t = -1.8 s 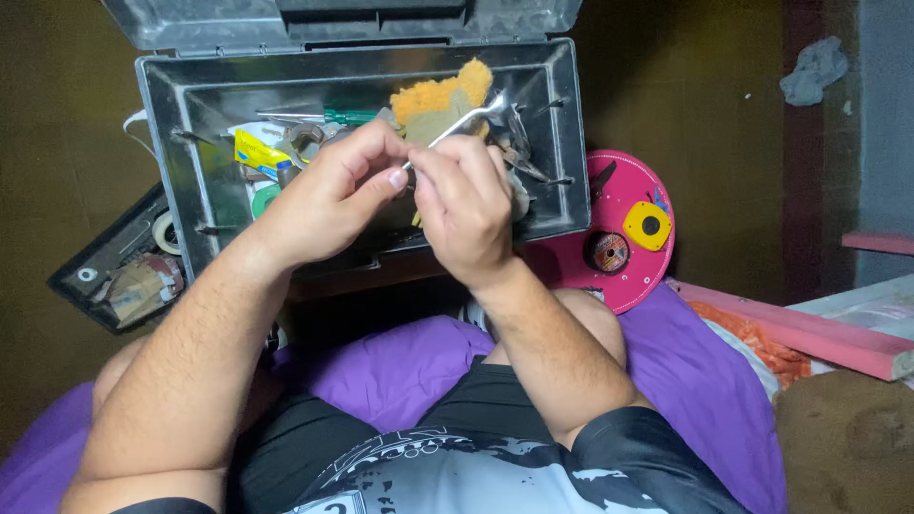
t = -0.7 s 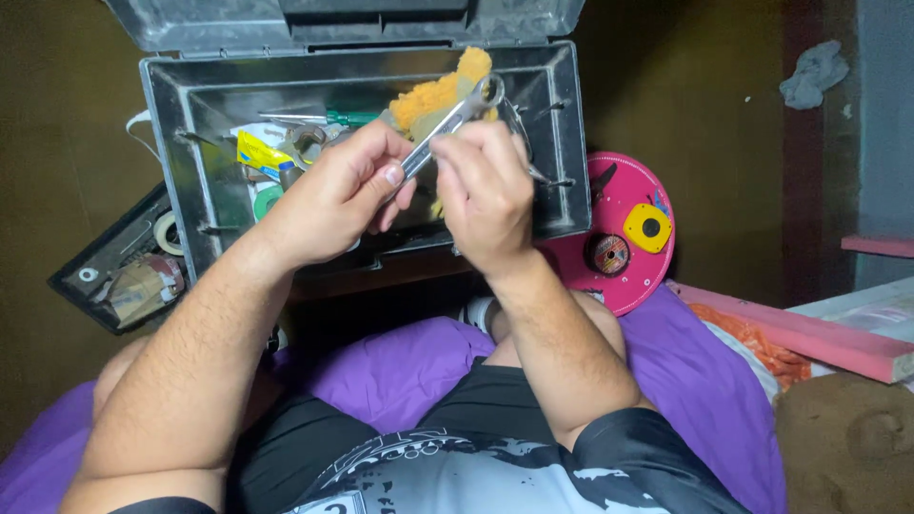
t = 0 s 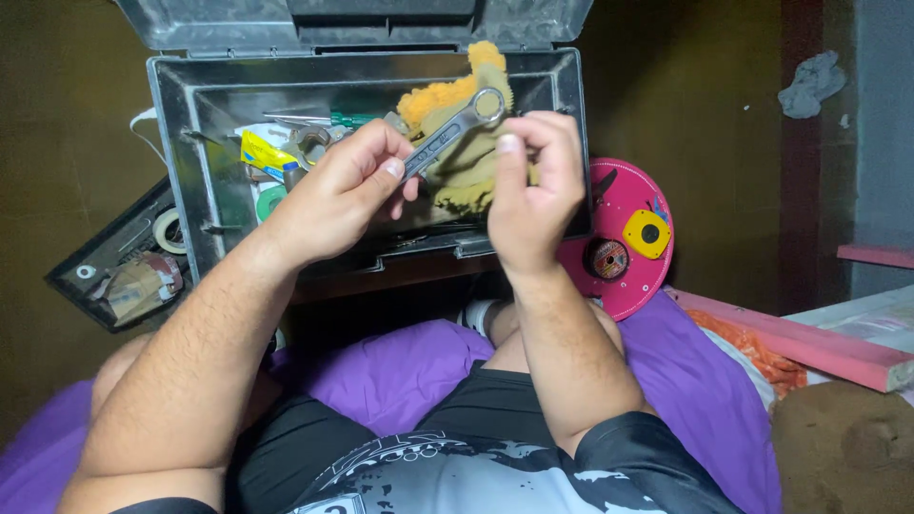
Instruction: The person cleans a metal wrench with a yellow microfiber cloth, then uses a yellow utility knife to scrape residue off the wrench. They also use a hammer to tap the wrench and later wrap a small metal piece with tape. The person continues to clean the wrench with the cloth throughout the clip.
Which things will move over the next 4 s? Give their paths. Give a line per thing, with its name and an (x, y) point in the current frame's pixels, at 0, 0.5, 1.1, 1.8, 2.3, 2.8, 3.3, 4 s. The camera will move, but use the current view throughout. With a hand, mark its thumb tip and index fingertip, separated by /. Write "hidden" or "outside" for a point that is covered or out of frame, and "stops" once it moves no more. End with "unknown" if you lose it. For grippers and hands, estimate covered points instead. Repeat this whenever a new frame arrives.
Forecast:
metal combination wrench: (427, 153) (424, 151) (412, 147) (408, 145) (411, 153) (428, 166) (426, 160) (411, 148)
yellow microfiber cloth: (457, 146) (456, 147) (454, 145) (444, 134) (439, 123) (450, 114) (455, 114) (447, 141)
left hand: (398, 162)/(415, 164) (412, 159)/(417, 153) (410, 163)/(402, 156) (406, 159)/(393, 162) (406, 167)/(396, 172) (424, 173)/(415, 184) (422, 169)/(416, 180) (410, 157)/(408, 158)
right hand: (516, 134)/(506, 130) (503, 134)/(505, 128) (497, 138)/(499, 126) (449, 162)/(447, 130) (465, 157)/(446, 136) (479, 153)/(466, 160) (488, 156)/(468, 161) (473, 160)/(483, 148)

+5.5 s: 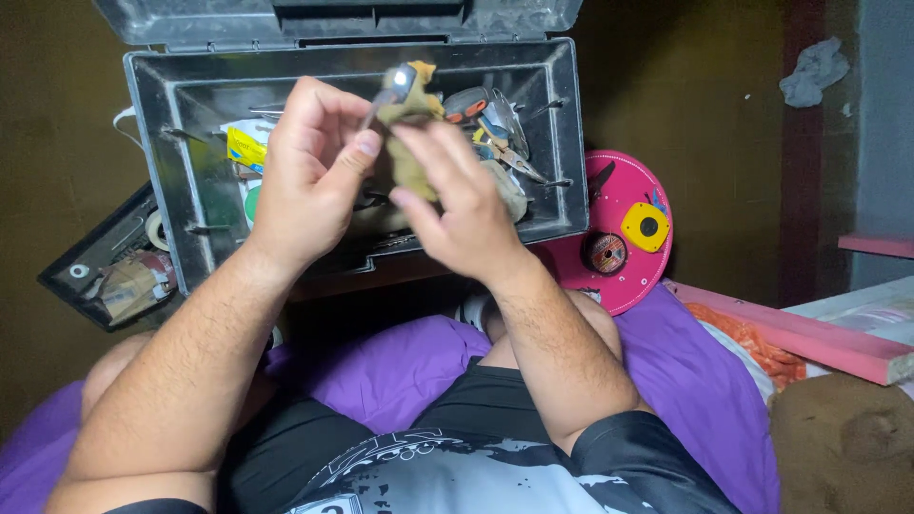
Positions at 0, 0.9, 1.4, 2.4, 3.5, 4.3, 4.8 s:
metal combination wrench: (370, 119) (283, 69) (235, 105) (163, 68) (189, 81) (193, 84) (202, 84)
yellow microfiber cloth: (410, 136) (478, 109) (457, 74) (416, 97) stops
wooden-handled hammer: (378, 220) (378, 220) (378, 220) (378, 220) (356, 217) (344, 107) (333, 112)
left hand: (375, 132)/(368, 121) (288, 80)/(273, 76) (236, 86)/(229, 81) (163, 71)/(167, 50) (194, 86)/(192, 58) (197, 92)/(195, 64) (204, 94)/(204, 67)
right hand: (397, 189)/(398, 128) (495, 174)/(452, 147) (403, 150)/(400, 143) (310, 226)/(282, 191) (345, 224)/(339, 188) (373, 126)/(343, 83) (374, 144)/(366, 134)

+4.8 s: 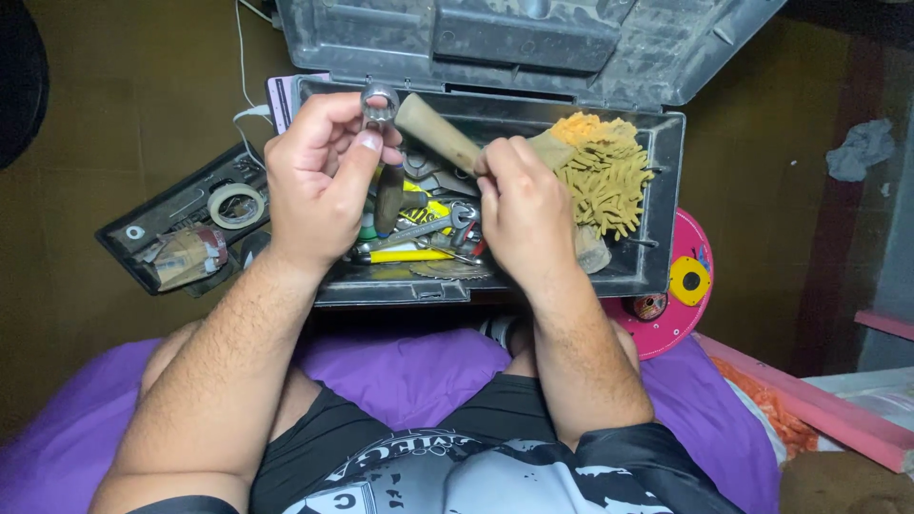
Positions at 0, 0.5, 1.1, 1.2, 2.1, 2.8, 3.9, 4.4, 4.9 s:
metal combination wrench: (374, 123) (369, 125) (377, 127) (378, 128) (371, 128) (395, 141) (403, 140) (394, 129) (396, 122)
wooden-handled hammer: (483, 164) (482, 199) stops
yellow utility knife: (407, 256) hidden hidden hidden (498, 190) (468, 149) (466, 149) (496, 133) (506, 187)
left hand: (374, 132)/(380, 108) (367, 131)/(375, 111) (373, 135)/(381, 115) (376, 135)/(384, 121) (370, 134)/(378, 123) (399, 153)/(415, 141) (406, 149)/(422, 144) (395, 139)/(412, 112) (398, 133)/(404, 91)
right hand: (489, 185)/(488, 177) (343, 288)/(373, 281) (347, 290)/(372, 271) (358, 291)/(376, 265) (548, 190)/(539, 162) (484, 204)/(455, 148) (466, 186)/(484, 145) (502, 177)/(507, 124) (515, 203)/(518, 182)

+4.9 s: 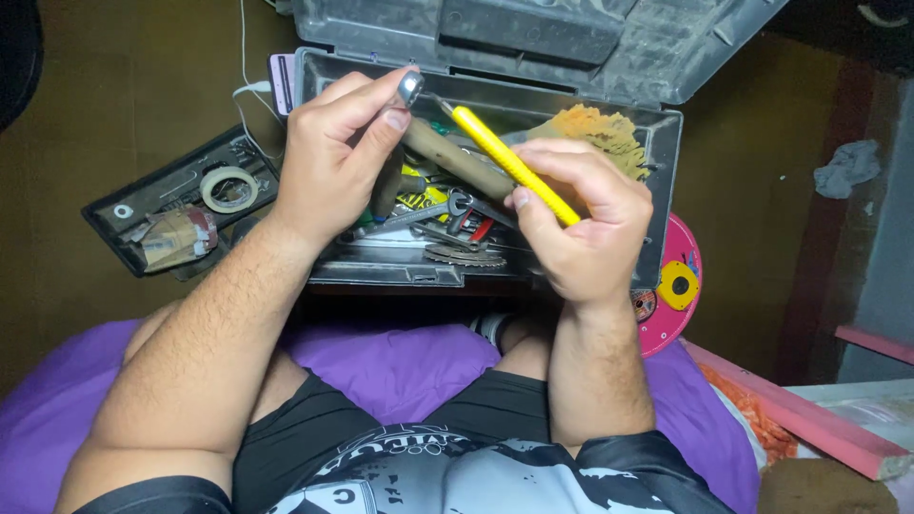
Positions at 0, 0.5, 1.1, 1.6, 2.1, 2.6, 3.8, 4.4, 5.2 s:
left hand: (404, 108)/(412, 67) (408, 113)/(416, 74) (411, 119)/(423, 85) (401, 108)/(411, 71) (406, 112)/(416, 75) (409, 116)/(419, 79) (409, 117)/(420, 80) stops
right hand: (518, 183)/(522, 161) (514, 181)/(516, 158) (509, 179)/(507, 157) (537, 182)/(537, 163) (522, 179)/(527, 162) (512, 176)/(515, 161) (515, 183)/(519, 165) (515, 178)/(519, 162) (527, 174)/(530, 151)

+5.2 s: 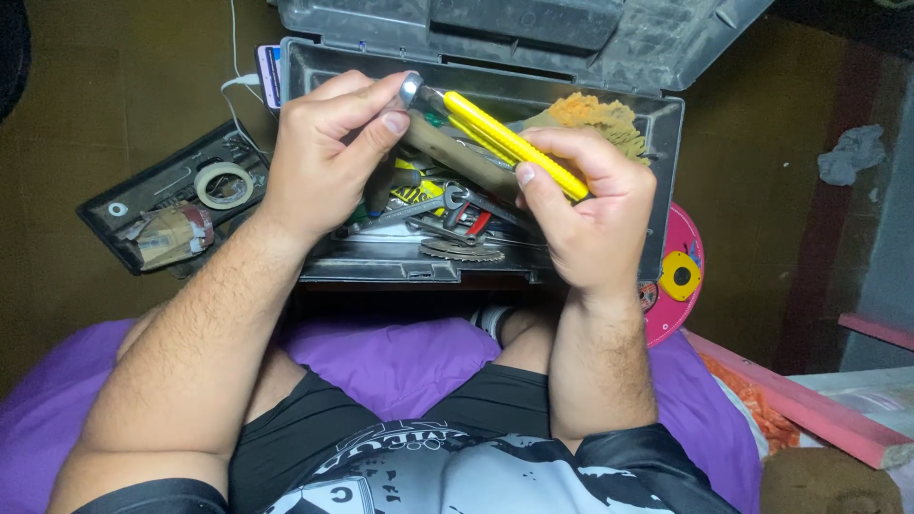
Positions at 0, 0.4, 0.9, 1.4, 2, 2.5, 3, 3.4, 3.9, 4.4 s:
metal combination wrench: (403, 97) (402, 96) (397, 92) (394, 92) (379, 82) (347, 66) (412, 127) (408, 126) (408, 132) (421, 143)
wooden-handled hammer: (480, 171) (480, 171) (480, 171) (480, 171) (480, 171) (480, 171) (480, 171) (478, 173) (487, 148) (583, 119)
yellow utility knife: (511, 144) (502, 151) (515, 147) (524, 130) (547, 115) (450, 188) (399, 231) stops
left hand: (402, 114)/(412, 76) (402, 113)/(412, 75) (397, 105)/(410, 70) (396, 105)/(411, 73) (383, 91)/(400, 76) (360, 76)/(371, 50) (421, 136)/(429, 108) (417, 135)/(425, 111) (416, 141)/(424, 119) (425, 158)/(436, 124)
right hand: (522, 166)/(526, 143) (513, 167)/(514, 151) (528, 169)/(533, 148) (539, 167)/(550, 147) (556, 167)/(557, 107) (467, 206)/(454, 171) (497, 187)/(492, 183) (513, 216)/(515, 181) (529, 200)/(510, 165) (560, 177)/(567, 146)

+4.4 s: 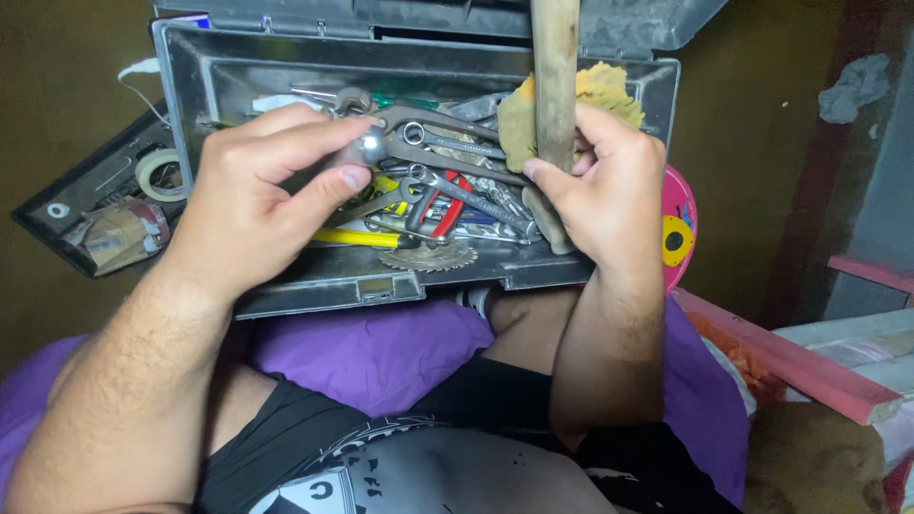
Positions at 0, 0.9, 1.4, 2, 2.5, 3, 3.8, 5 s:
metal combination wrench: (357, 150) (355, 143) (361, 150) (363, 151) (334, 124) (361, 133) (350, 118) (364, 128)
wooden-handled hammer: (556, 107) (485, 126) stops
black-handled putty knife: hidden hidden (463, 184) (440, 227) (459, 188) (568, 167) (479, 283) (499, 262)
left hand: (365, 168)/(374, 124) (346, 169)/(371, 106) (342, 177)/(374, 122) (343, 177)/(377, 125) (331, 152)/(347, 97) (348, 165)/(369, 95) (346, 151)/(367, 98) (362, 151)/(356, 141)
right hand: (534, 167)/(541, 130) (472, 208)/(490, 206) (457, 209)/(485, 182) (439, 227)/(428, 215) (463, 199)/(477, 208) (566, 166)/(557, 154) (474, 313)/(491, 261) (505, 269)/(491, 264)

